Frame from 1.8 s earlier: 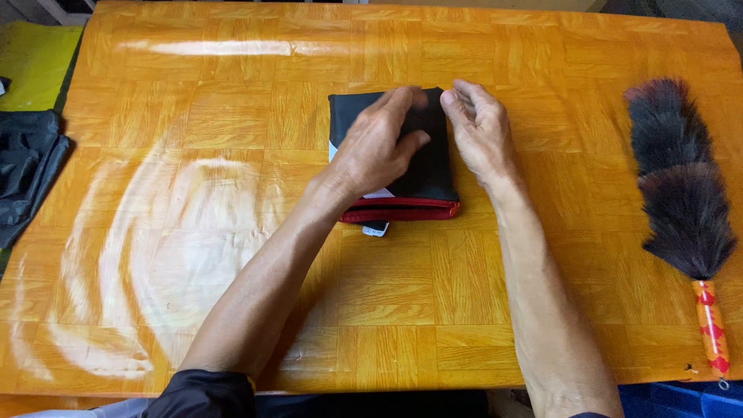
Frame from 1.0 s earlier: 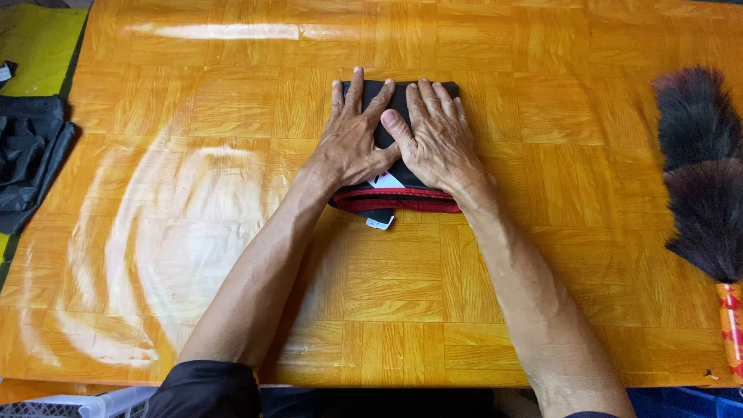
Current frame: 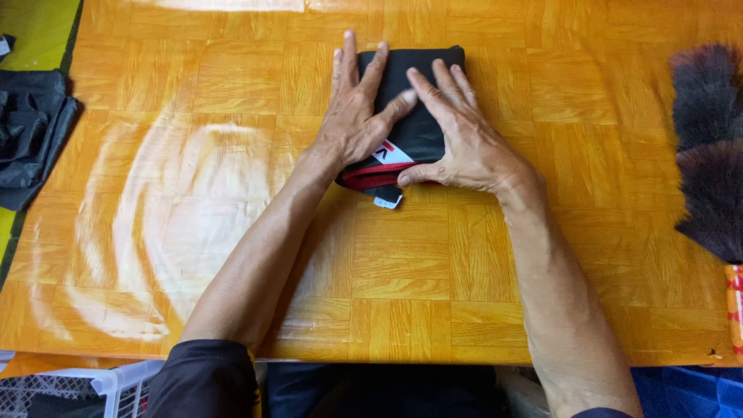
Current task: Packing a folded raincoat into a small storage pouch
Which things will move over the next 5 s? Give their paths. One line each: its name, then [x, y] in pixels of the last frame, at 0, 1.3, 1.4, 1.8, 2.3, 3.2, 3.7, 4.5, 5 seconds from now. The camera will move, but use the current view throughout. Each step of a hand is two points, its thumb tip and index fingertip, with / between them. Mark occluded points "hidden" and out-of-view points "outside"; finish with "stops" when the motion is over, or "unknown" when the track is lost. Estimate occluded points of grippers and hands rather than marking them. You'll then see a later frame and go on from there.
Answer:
black zippered pouch with red trim: [406, 116] [416, 128] [415, 129] [405, 129] [414, 73] [430, 118] [424, 122] [410, 98] [414, 97]
left hand: [410, 91]/[379, 42] [371, 51]/[335, 16] [404, 72]/[387, 21] [419, 106]/[401, 60] [375, 38]/[403, 47] [432, 126]/[416, 73] [428, 124]/[388, 73] [413, 109]/[390, 59] [379, 132]/[363, 100]
right hand: [403, 174]/[414, 73] [468, 64]/[499, 35] [447, 80]/[468, 38] [413, 109]/[424, 68] [576, 29]/[484, 22] [426, 99]/[446, 55] [446, 108]/[464, 77] [414, 78]/[426, 42] [395, 165]/[417, 146]

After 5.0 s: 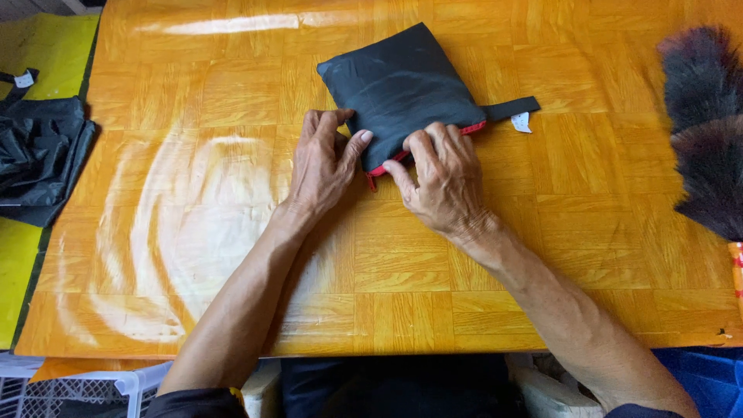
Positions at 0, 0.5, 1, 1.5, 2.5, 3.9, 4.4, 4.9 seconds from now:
black zippered pouch with red trim: [401, 98] [401, 95] [405, 84] [405, 88] [395, 92] [381, 81] [377, 80] [376, 77]
left hand: [370, 133]/[353, 104] [381, 151]/[365, 144] [365, 123]/[348, 124] [366, 127]/[351, 125] [370, 160]/[377, 155] [385, 168]/[410, 145] [393, 147]/[395, 154] [388, 146]/[387, 160]
right hand: [387, 163]/[406, 143] [371, 183]/[390, 172] [402, 165]/[412, 148] [401, 146]/[410, 152] [401, 169]/[402, 167] [405, 167]/[415, 165] [405, 162]/[409, 165] [407, 157]/[414, 163]

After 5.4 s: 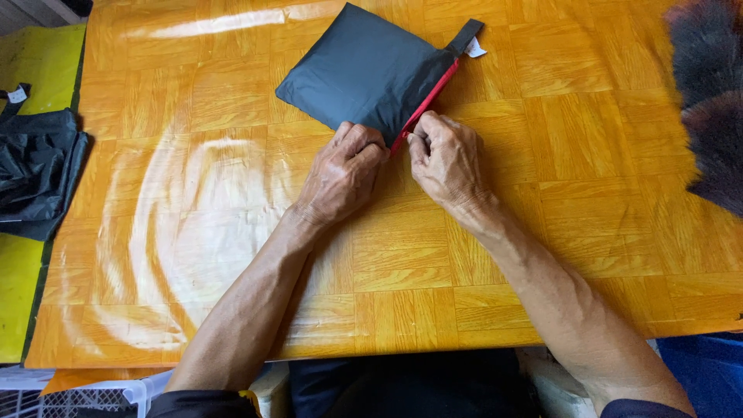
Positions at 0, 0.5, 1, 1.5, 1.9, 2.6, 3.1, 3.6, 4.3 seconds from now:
black zippered pouch with red trim: [367, 77] [373, 86] [376, 87] [370, 96] [359, 104] [392, 176] [392, 180] [387, 176] [398, 153]
left hand: [381, 149]/[380, 162] [391, 159]/[384, 166] [380, 165]/[374, 168] [352, 170]/[344, 171] [332, 108]/[314, 83] [365, 121]/[355, 134] [363, 126]/[360, 127] [355, 121]/[354, 125] [366, 125]/[360, 127]
right hand: [414, 138]/[422, 144] [435, 119]/[442, 127] [463, 108]/[469, 114] [474, 111]/[483, 113] [407, 122]/[415, 98] [413, 93]/[407, 127] [416, 92]/[396, 131] [415, 87]/[392, 121] [456, 79]/[420, 109]

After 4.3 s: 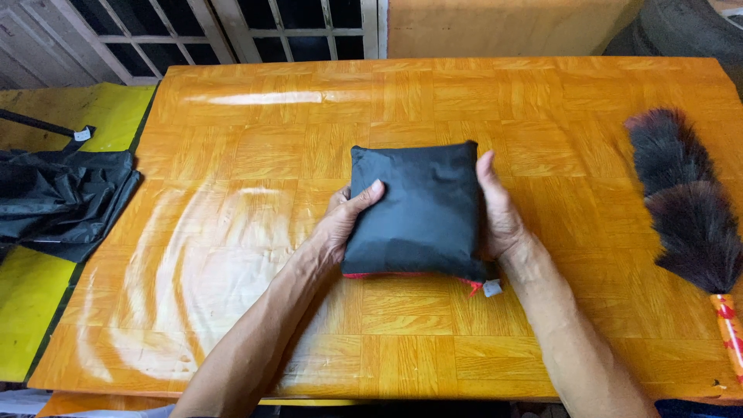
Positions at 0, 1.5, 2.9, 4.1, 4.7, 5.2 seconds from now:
black zippered pouch with red trim: [413, 211] [402, 213] [398, 217] [391, 164] [419, 174] [406, 199]
left hand: [390, 187]/[383, 188] [376, 175]/[369, 184] [357, 159]/[366, 183] [368, 170]/[350, 172] [341, 165]/[377, 169] [366, 176]/[363, 188]
right hand: [463, 159]/[432, 179] [416, 186]/[420, 192] [414, 192]/[414, 195] [502, 150]/[447, 163] [436, 163]/[442, 184] [439, 187]/[448, 193]

